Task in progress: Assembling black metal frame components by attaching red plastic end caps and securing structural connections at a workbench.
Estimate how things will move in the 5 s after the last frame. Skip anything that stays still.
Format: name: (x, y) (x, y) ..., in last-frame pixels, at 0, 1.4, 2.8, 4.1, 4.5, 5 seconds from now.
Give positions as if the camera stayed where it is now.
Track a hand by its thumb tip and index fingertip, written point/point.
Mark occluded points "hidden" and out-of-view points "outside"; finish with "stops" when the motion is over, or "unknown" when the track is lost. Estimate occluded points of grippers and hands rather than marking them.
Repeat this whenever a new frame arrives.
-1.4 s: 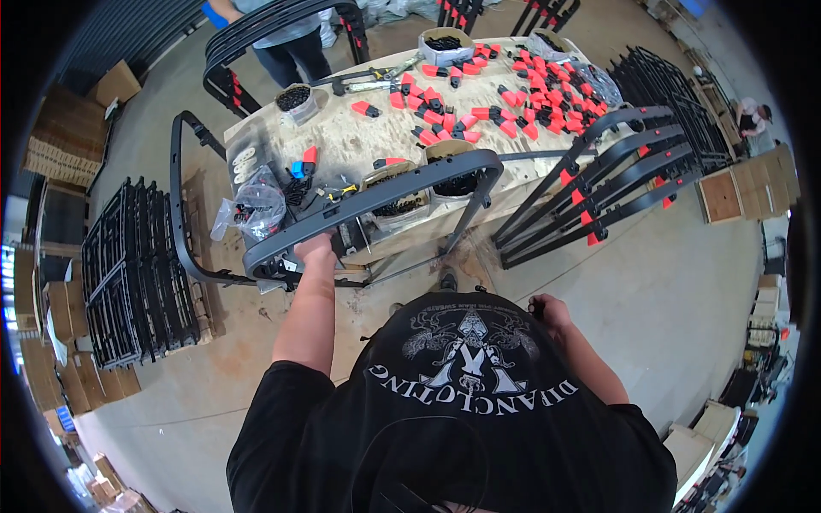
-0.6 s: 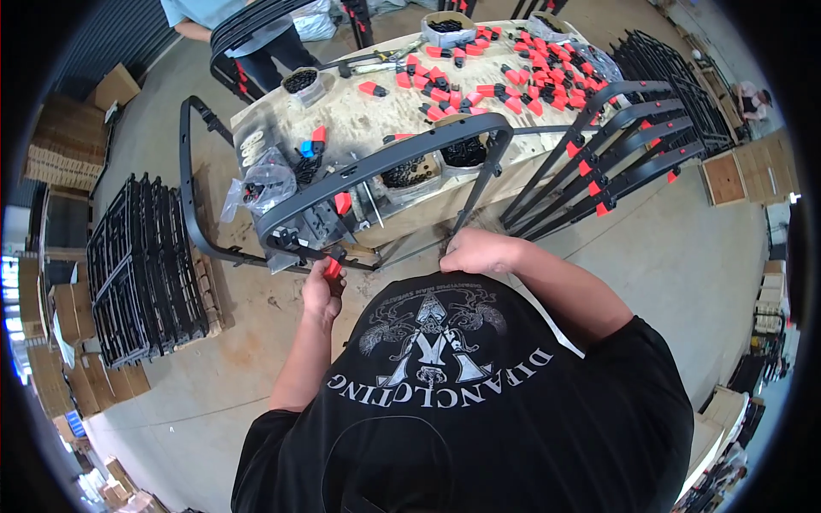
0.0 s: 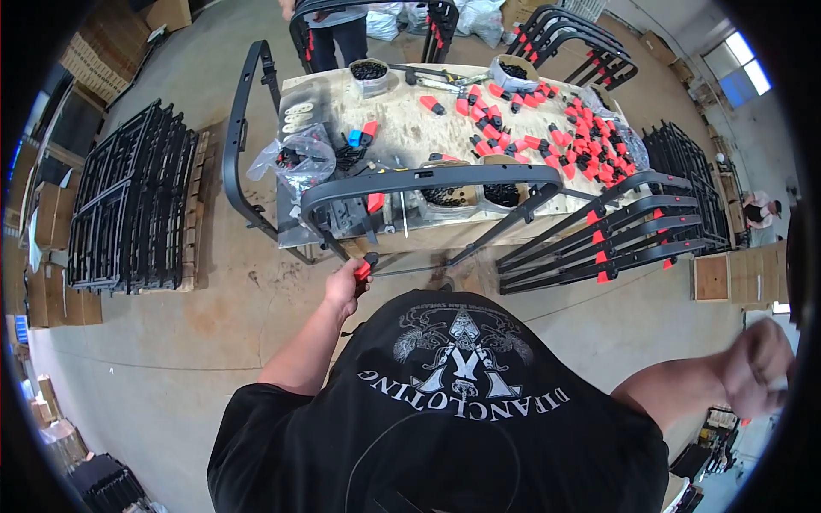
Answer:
red and black plastic end cap: (364, 267) (557, 245) (533, 235) (532, 235) stops
left hand: (359, 261)/(362, 265) (544, 257)/(538, 247) (520, 235)/(518, 231) stops

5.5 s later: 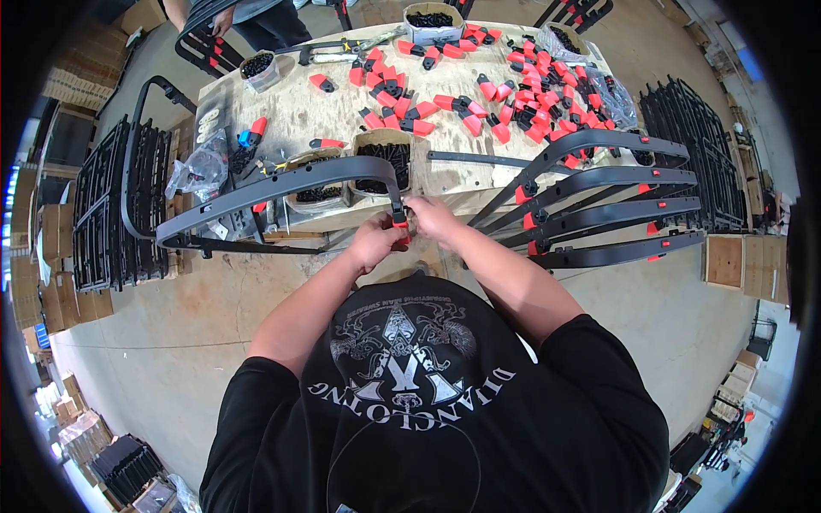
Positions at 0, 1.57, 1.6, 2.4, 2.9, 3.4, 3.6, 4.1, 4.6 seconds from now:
flat dark metal bar: hidden hidden hidden hidden (255, 226) (237, 228) (225, 254) (417, 287) (489, 242)
left hand: (405, 230)/(405, 223) (407, 232)/(404, 232) (407, 232)/(404, 232) (375, 233)/(371, 222) (259, 227)/(270, 231) (256, 227)/(260, 236) (237, 263)/(236, 276) (395, 297)/(377, 287) (319, 185)/(303, 152)
right hand: (409, 199)/(406, 217) (410, 199)/(408, 213) (410, 198)/(408, 212) (418, 192)/(410, 211) (477, 278)/(467, 295) (419, 280)/(418, 295) (424, 274)/(423, 288) (398, 256)/(387, 278) (461, 223)/(456, 238)

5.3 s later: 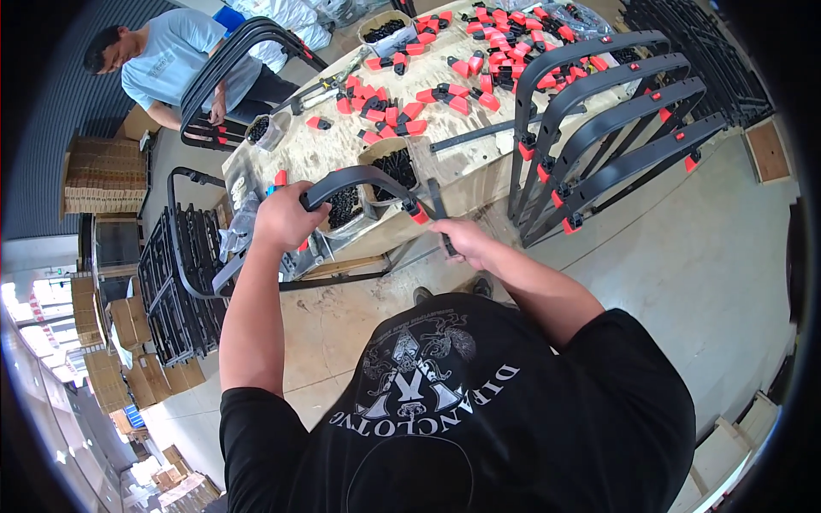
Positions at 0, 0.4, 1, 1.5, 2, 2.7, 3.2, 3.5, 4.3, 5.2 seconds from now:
flat dark metal bar: (441, 215) (439, 176) (357, 258) (305, 270) (285, 258) (285, 258) (285, 258) (285, 258) (285, 258) hidden
handful of small black screws and nuts: hidden hidden hidden hidden hidden (390, 266) (400, 247) (405, 254) (424, 250) hidden
left hand: (325, 208)/(311, 194) (326, 210)/(311, 197) (348, 272)/(343, 261) (326, 262)/(333, 267) (312, 261)/(298, 258) (381, 279)/(378, 256) (396, 260)/(391, 249) (388, 252)/(381, 245) (401, 251)/(398, 239) (404, 209)/(408, 217)
right hand: (433, 225)/(435, 238) (434, 190)/(441, 201) (394, 287)/(406, 267) (443, 274)/(459, 265) (507, 313)/(518, 317) (409, 219)/(381, 244) (407, 202)/(388, 228) (395, 238)/(392, 248) (405, 238)/(411, 249) (417, 209)/(424, 201)

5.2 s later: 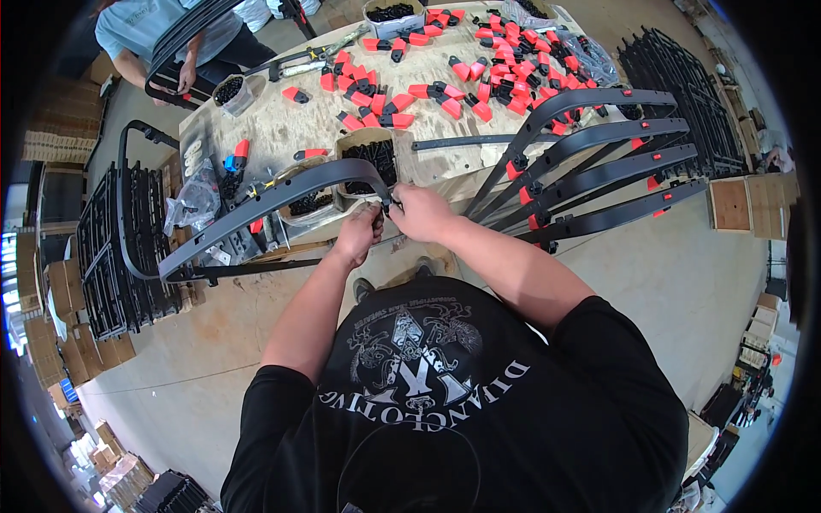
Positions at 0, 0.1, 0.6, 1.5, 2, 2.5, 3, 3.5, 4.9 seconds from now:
red and black plastic end cap: (255, 226) (255, 226) (255, 226) (255, 226) (255, 226) (255, 226) (255, 226) (240, 234) (237, 302)
left hand: (377, 206)/(380, 215) (377, 207)/(378, 213) (377, 208)/(377, 210) (367, 198)/(374, 207) (372, 203)/(377, 217) (381, 203)/(385, 207) (320, 224)/(316, 225) (265, 205)/(263, 205) (211, 305)/(217, 301)
right hand: (394, 209)/(401, 201) (394, 209)/(402, 202) (393, 209)/(402, 202) (393, 210)/(402, 202) (393, 209)/(401, 203) (395, 208)/(403, 201) (427, 222)/(431, 218) (412, 294)/(419, 298) (234, 299)/(238, 304)

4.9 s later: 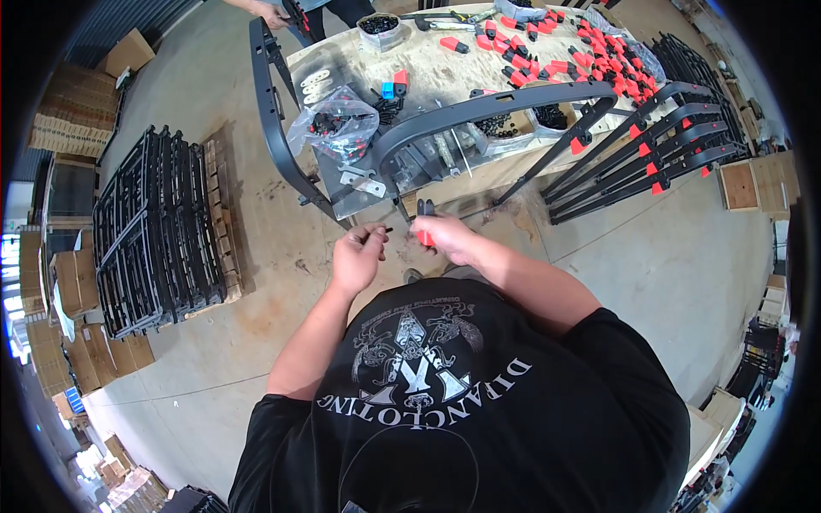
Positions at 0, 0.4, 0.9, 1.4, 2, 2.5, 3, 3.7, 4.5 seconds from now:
red and black plastic end cap: (425, 226) (403, 215) (401, 218) (404, 217) (401, 203) stops
small black bolt: (384, 231) (383, 209) (383, 206) (385, 205) hidden hidden hidden hidden hidden
left hand: (381, 232)/(385, 230) (373, 212)/(380, 212) (372, 204)/(379, 206) (376, 202)/(381, 203) (406, 230)/(403, 219) (416, 233)/(412, 219) (394, 215)/(389, 213) (391, 206)/(381, 214) (389, 206)/(381, 212)
right hand: (413, 226)/(410, 236) (397, 234)/(405, 223) (398, 224)/(398, 217) (399, 218)/(399, 221) (430, 191)/(413, 209) (425, 211)/(415, 214) (408, 205)/(408, 204) (401, 196)/(404, 205) (396, 189)/(400, 202)

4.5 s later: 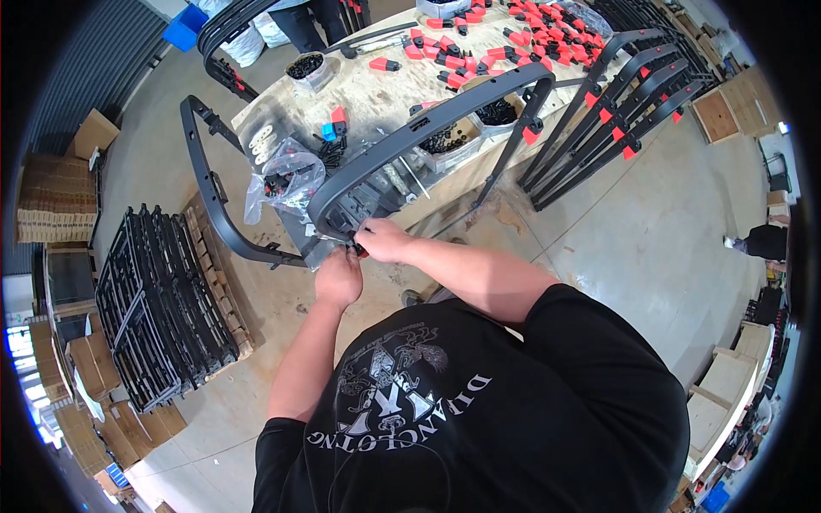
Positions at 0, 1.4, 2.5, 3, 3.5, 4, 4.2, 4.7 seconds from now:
yellow and black screwdriver: hidden hidden (392, 214) (329, 267) (332, 266) (341, 271) stops
metal ratchet wrench: hidden hidden (409, 227) (428, 224) (438, 247) (454, 250) (455, 250) (413, 248)
left hand: (351, 250)/(347, 256) (351, 250)/(347, 257) (388, 250)/(381, 242) (337, 270)/(326, 259) (333, 252)/(329, 251) (331, 255)/(332, 255) (335, 252)/(334, 250) (338, 251)/(330, 247)
right hand: (354, 232)/(363, 241) (356, 231)/(362, 238) (418, 234)/(424, 231) (423, 243)/(420, 241) (433, 262)/(435, 264) (449, 265)/(452, 267) (450, 265)/(455, 265) (406, 257)/(412, 253)

